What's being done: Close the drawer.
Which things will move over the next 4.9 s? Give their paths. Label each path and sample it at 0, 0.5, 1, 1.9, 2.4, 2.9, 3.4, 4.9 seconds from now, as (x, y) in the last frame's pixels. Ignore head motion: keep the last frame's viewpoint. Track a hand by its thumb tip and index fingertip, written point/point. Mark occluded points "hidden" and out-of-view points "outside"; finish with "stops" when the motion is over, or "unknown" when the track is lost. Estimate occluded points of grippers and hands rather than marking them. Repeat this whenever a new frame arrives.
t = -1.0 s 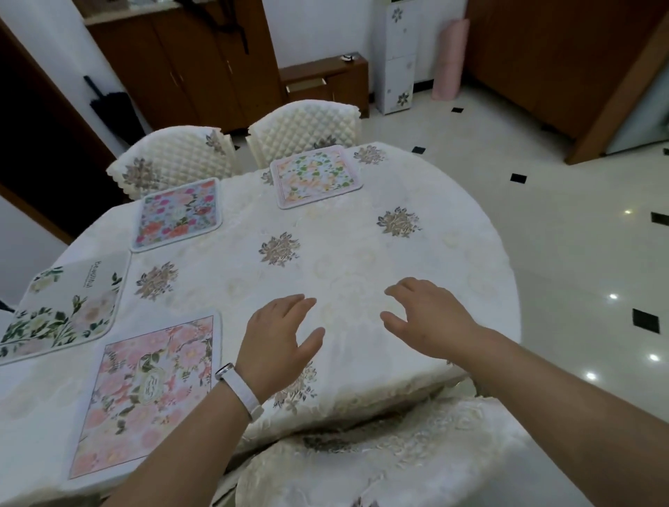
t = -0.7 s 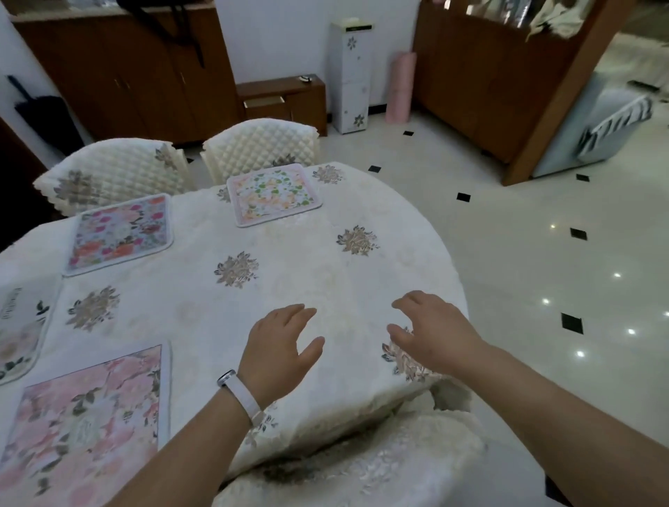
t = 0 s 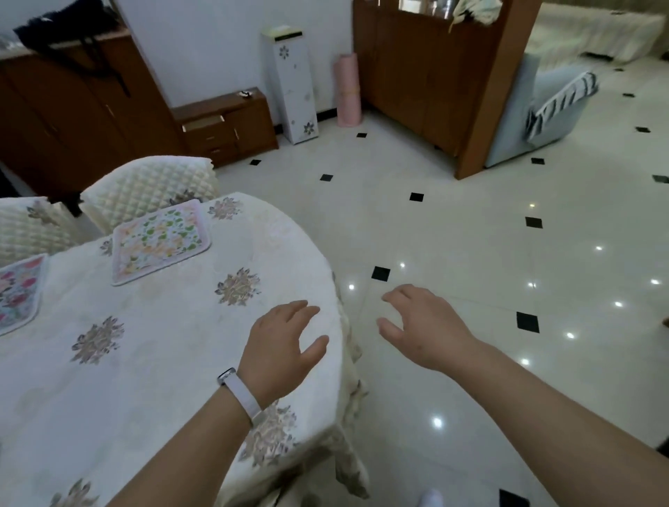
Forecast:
left hand: (323, 336)/(315, 313) (443, 257)/(426, 241) (425, 203)/(415, 195) (338, 134)/(329, 134) (301, 107)/(291, 109) (246, 98)/(241, 101) (213, 91)/(209, 93) (165, 81)/(164, 83)
right hand: (379, 316)/(382, 291) (500, 252)/(494, 238) (476, 194)/(473, 185) (367, 119)/(364, 117) (324, 91)/(320, 91) (268, 84)/(267, 84) (234, 78)/(234, 78) (184, 71)/(189, 73)

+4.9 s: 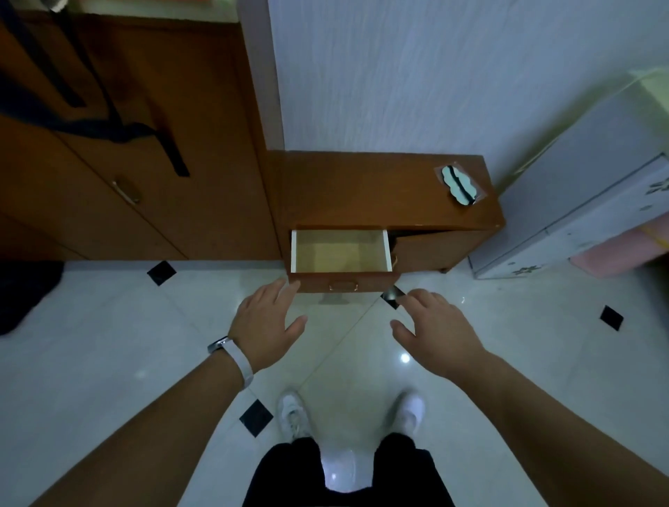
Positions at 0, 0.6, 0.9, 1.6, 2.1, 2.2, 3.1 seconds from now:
wooden drawer with white interior: (341, 261) (341, 261) (341, 262) (338, 251) (337, 244) (337, 242) (335, 235)
left hand: (303, 315)/(294, 284) (328, 300)/(319, 277) (328, 296)/(320, 275) (328, 271)/(319, 255) (328, 260)/(314, 247) (328, 259)/(314, 246) (331, 248)/(315, 233)
right hand: (394, 322)/(400, 302) (372, 295)/(374, 277) (364, 293)/(366, 274) (360, 272)/(363, 255) (365, 267)/(364, 251) (365, 267)/(363, 250) (370, 247)/(360, 235)

